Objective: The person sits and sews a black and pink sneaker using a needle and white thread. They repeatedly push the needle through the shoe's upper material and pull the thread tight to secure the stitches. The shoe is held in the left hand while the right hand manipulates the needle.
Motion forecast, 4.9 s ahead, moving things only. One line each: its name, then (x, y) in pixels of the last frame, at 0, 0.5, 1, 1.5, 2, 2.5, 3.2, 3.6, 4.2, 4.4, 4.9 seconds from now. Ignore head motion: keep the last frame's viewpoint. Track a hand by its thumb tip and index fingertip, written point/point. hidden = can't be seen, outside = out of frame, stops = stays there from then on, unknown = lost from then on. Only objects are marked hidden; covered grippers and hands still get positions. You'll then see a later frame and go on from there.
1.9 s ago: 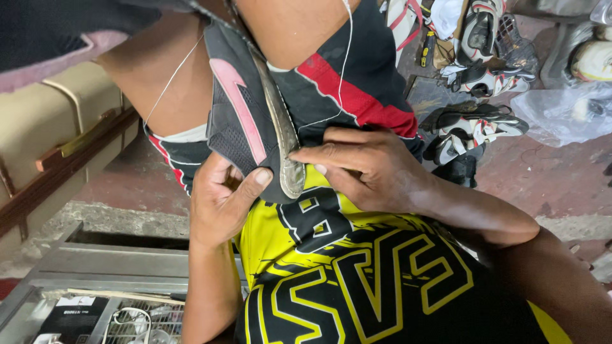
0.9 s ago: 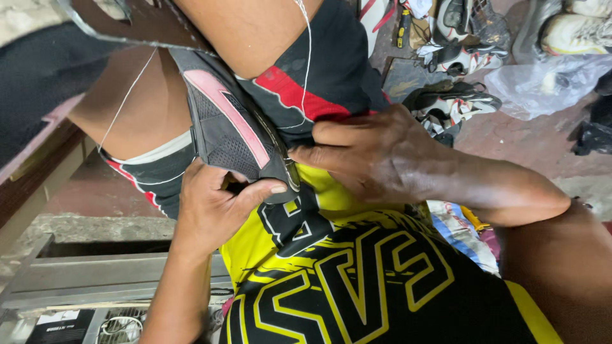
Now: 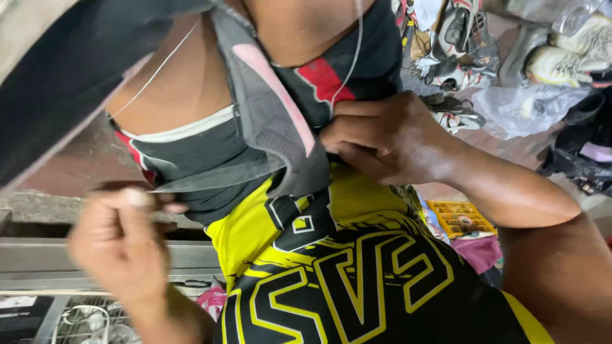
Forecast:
black and pink sneaker: (270, 110) (275, 108) (266, 109) (256, 106) (252, 116) (253, 117) (261, 104) (252, 94) (253, 91) (257, 83) (262, 102)
sewing awl needle: hidden hidden hidden hidden hidden (353, 137) (321, 162) (377, 157) (362, 153) (357, 151) (346, 148)
white thread: (215, 178) (246, 189) (349, 68) (344, 62) (340, 65) (332, 141) (315, 147) (341, 168) (321, 110) (323, 104) (322, 129)
left hand: (135, 182)/(147, 193) (231, 195)/(221, 197) (266, 161)/(270, 157) (274, 159)/(271, 171) (271, 170)/(258, 189) (244, 166)/(241, 162) (279, 159)/(270, 146) (329, 182)/(315, 118) (353, 200)/(295, 91) (341, 191)/(313, 110) (199, 181)/(188, 217)
right hand: (335, 146)/(336, 147) (337, 146)/(330, 142) (345, 146)/(327, 140) (346, 159)/(321, 135) (339, 150)/(349, 143) (345, 152)/(398, 133) (320, 158)/(318, 138) (356, 175)/(357, 171) (428, 106)/(427, 73) (345, 173)/(328, 132) (315, 192)/(315, 116)

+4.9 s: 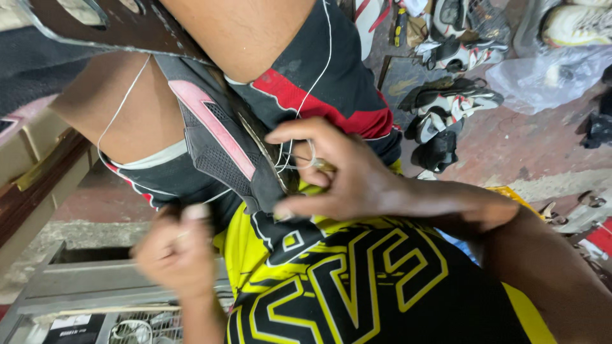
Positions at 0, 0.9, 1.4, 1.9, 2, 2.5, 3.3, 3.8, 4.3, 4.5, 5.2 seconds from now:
black and pink sneaker: (225, 136) (222, 139) (226, 141) (248, 156) (243, 154) (231, 139) (228, 145) (227, 147) (230, 146) (228, 145) (234, 139)
sewing awl needle: (314, 165) (288, 170) hidden hidden hidden hidden (274, 157) (275, 165) (278, 168) (277, 165) (286, 163)
white thread: (292, 148) (315, 115) (307, 78) (322, 76) (320, 72) (298, 55) (291, 75) (291, 75) (291, 75) (291, 75) (138, 119)
left hand: (190, 210)/(186, 245) (214, 200)/(208, 223) (250, 194)/(244, 195) (255, 198)/(240, 213) (253, 196)/(233, 216) (261, 177)/(238, 157) (248, 185)/(226, 155) (247, 191)/(237, 174) (263, 191)/(252, 167) (266, 187)/(257, 165) (129, 215)/(125, 219)
right hand: (289, 211)/(279, 140) (296, 201)/(281, 159) (298, 148)/(308, 166) (264, 143)/(286, 154) (265, 141)/(286, 154) (323, 121)/(309, 120) (315, 165)/(280, 153) (321, 174)/(282, 156) (318, 176)/(285, 160) (309, 168)/(283, 158) (301, 161)/(294, 160)

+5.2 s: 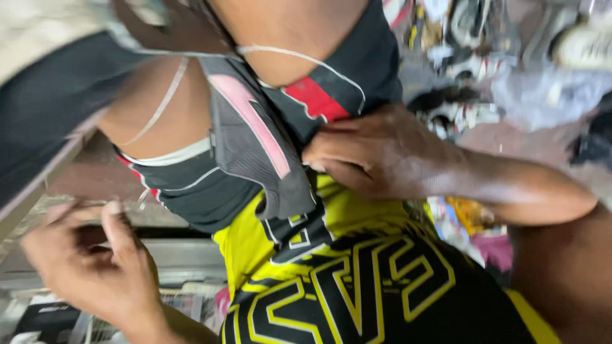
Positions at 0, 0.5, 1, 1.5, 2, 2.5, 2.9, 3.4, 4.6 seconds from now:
black and pink sneaker: (256, 134) (265, 127) (251, 135) (250, 134) (252, 134) (251, 129) (240, 119) (233, 116) (250, 134)
sewing awl needle: (307, 162) (315, 161) (311, 160) (307, 158) (351, 136) (308, 164) hidden hidden hidden
white thread: (163, 105) (230, 204) (324, 64) (332, 59) (322, 152) (300, 167) (327, 177) (295, 119) (282, 131)
left hand: (142, 201)/(136, 205) (186, 211)/(203, 213) (262, 181)/(256, 191) (263, 185)/(262, 193) (255, 190)/(228, 175) (277, 184)/(276, 165) (333, 195)/(305, 126) (349, 207)/(276, 110) (245, 189)/(229, 183)
right hand: (323, 161)/(316, 160) (331, 153)/(319, 151) (334, 170)/(311, 154) (340, 180)/(327, 150) (344, 168)/(382, 154) (322, 199)/(311, 159) (334, 193)/(330, 174) (408, 143)/(384, 108) (336, 201)/(325, 100)

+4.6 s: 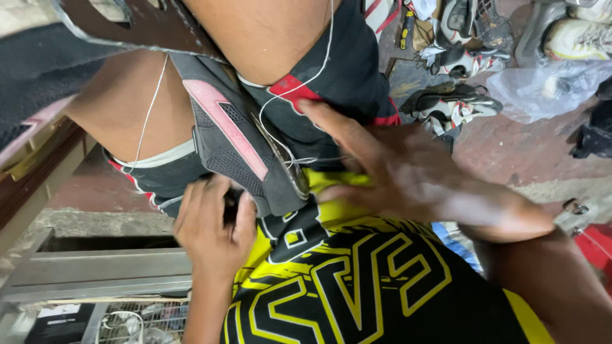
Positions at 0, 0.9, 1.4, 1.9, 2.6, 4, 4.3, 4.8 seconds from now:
black and pink sneaker: (241, 139) (242, 143) (257, 165) (245, 141) (236, 139) (228, 131) (241, 136) (246, 141)
white thread: (273, 134) (315, 154) (295, 91) (297, 156) (284, 77) (284, 77) (150, 114) (218, 219)
left hand: (238, 193)/(221, 188) (248, 192)/(241, 198) (259, 202)/(238, 224) (291, 190)/(268, 174) (275, 188)/(252, 158) (266, 187)/(252, 178) (128, 206)/(127, 209) (171, 236)/(187, 238)
right hand: (328, 202)/(310, 103) (340, 139)/(344, 158) (268, 158)/(293, 164) (344, 123)/(323, 139) (319, 164)/(294, 150) (296, 163)/(274, 146) (309, 163)/(294, 153) (309, 158)/(300, 153)

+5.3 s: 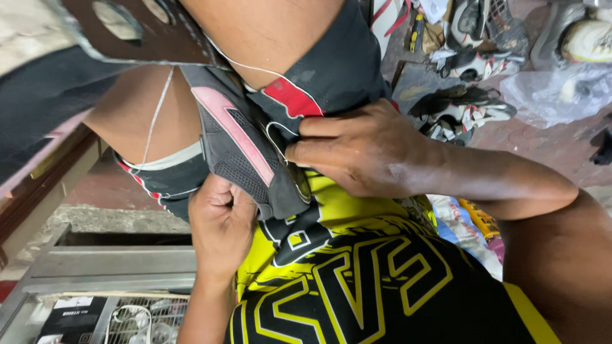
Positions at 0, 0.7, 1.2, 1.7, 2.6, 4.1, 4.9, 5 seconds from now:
black and pink sneaker: (244, 143) (241, 140) (243, 142) (235, 123) (219, 117) (242, 147) stops
sewing awl needle: (287, 161) (319, 148) (343, 140) hidden hidden hidden hidden hidden
white thread: (282, 76) (293, 86) (310, 150) (301, 153) (319, 117) (267, 127) (322, 139) (317, 75)
left hand: (253, 178)/(257, 178) (255, 184)/(261, 181) (216, 186)/(209, 175) (271, 169)/(270, 160) (332, 201)/(253, 118) (246, 190)/(233, 194) (248, 186)/(244, 186) (252, 188)/(248, 189)
right hand: (317, 165)/(295, 154) (304, 172)/(326, 150) (337, 159)/(380, 139) (317, 205)/(317, 156) (393, 98)/(391, 92) (333, 176)/(304, 111) (331, 129)/(340, 150) (318, 139)/(332, 158)

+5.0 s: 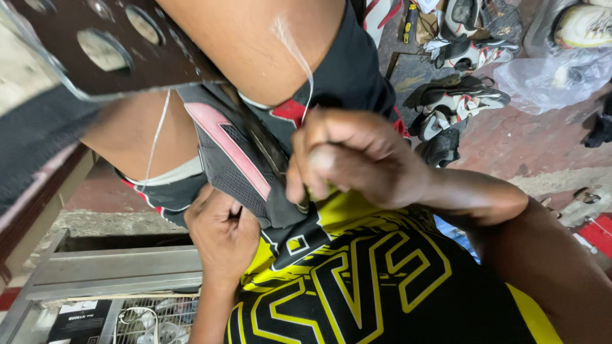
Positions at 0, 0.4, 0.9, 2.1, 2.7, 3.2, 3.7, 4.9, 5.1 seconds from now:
black and pink sneaker: (239, 155) (251, 165) (232, 146) (220, 162) (225, 163) (237, 163) (243, 165) (251, 165) (252, 166)
sewing awl needle: hidden hidden (326, 162) (281, 196) (274, 189) (283, 179) hidden hidden hidden
white thread: (309, 91) (312, 88) (319, 87) (369, 86) stops
left hand: (247, 199)/(243, 200) (254, 203)/(242, 216) (271, 203)/(245, 202) (237, 224)/(215, 172) (256, 221)/(243, 184) (280, 211)/(250, 182) (285, 201)/(254, 177) (270, 202)/(264, 184) (274, 204)/(269, 182)
right hand: (312, 159)/(327, 176) (289, 157)/(312, 167) (296, 172)/(305, 172) (329, 189)/(305, 181) (310, 188)/(281, 181) (326, 181)/(291, 171) (312, 180)/(290, 170) (315, 174)/(293, 163) (307, 181)/(302, 175)

